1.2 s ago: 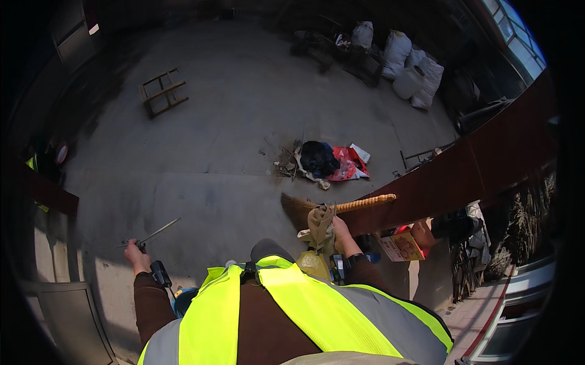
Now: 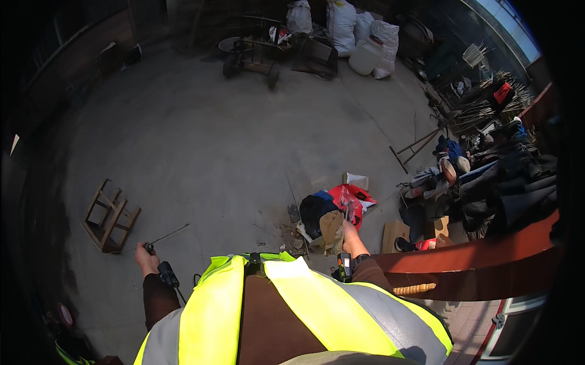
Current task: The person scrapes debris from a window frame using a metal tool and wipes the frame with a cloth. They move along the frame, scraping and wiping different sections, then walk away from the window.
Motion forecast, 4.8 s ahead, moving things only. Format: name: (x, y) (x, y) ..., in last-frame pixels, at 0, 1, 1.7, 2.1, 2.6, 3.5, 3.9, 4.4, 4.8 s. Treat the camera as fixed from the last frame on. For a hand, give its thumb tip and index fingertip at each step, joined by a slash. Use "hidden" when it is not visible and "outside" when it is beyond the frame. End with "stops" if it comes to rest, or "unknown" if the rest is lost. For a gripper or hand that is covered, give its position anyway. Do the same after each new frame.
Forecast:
thin metal rod tool with black grip: (159, 240) (219, 107) (313, 46) (327, 40) (345, 32) (379, 36) (379, 37) (378, 44) (377, 44)
crumpled tan cloth: (331, 231) (335, 112) (364, 148) (390, 113) (394, 91) (412, 78) (413, 78) (410, 68) (409, 69)
left hand: (141, 243)/(142, 244) (207, 102)/(206, 103) (309, 46)/(306, 45) (321, 38)/(320, 38) (341, 31)/(340, 31) (375, 35)/(375, 35) (377, 38)/(376, 38) (375, 44)/(374, 44) (375, 43)/(373, 44)
right hand: (338, 216)/(332, 219) (344, 104)/(338, 106) (375, 145)/(368, 145) (395, 109)/(391, 111) (401, 90)/(398, 91) (416, 77)/(413, 79) (412, 77)/(410, 80) (413, 67)/(410, 69) (412, 68)/(410, 70)

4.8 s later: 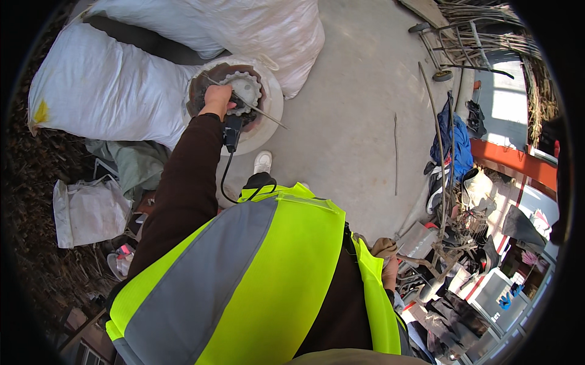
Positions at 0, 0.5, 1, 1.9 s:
thin metal rod tool with black grip: (243, 101) (241, 101) (257, 111) hidden
crumpled tan cloth: (382, 248) (357, 255) (316, 289) (251, 317)
left hand: (232, 85)/(229, 90) (221, 87)/(213, 94) (318, 137)/(332, 123) (383, 259)/(397, 251)
right hand: (391, 250)/(384, 248) (372, 254)/(365, 252) (325, 294)/(321, 292) (250, 323)/(247, 321)

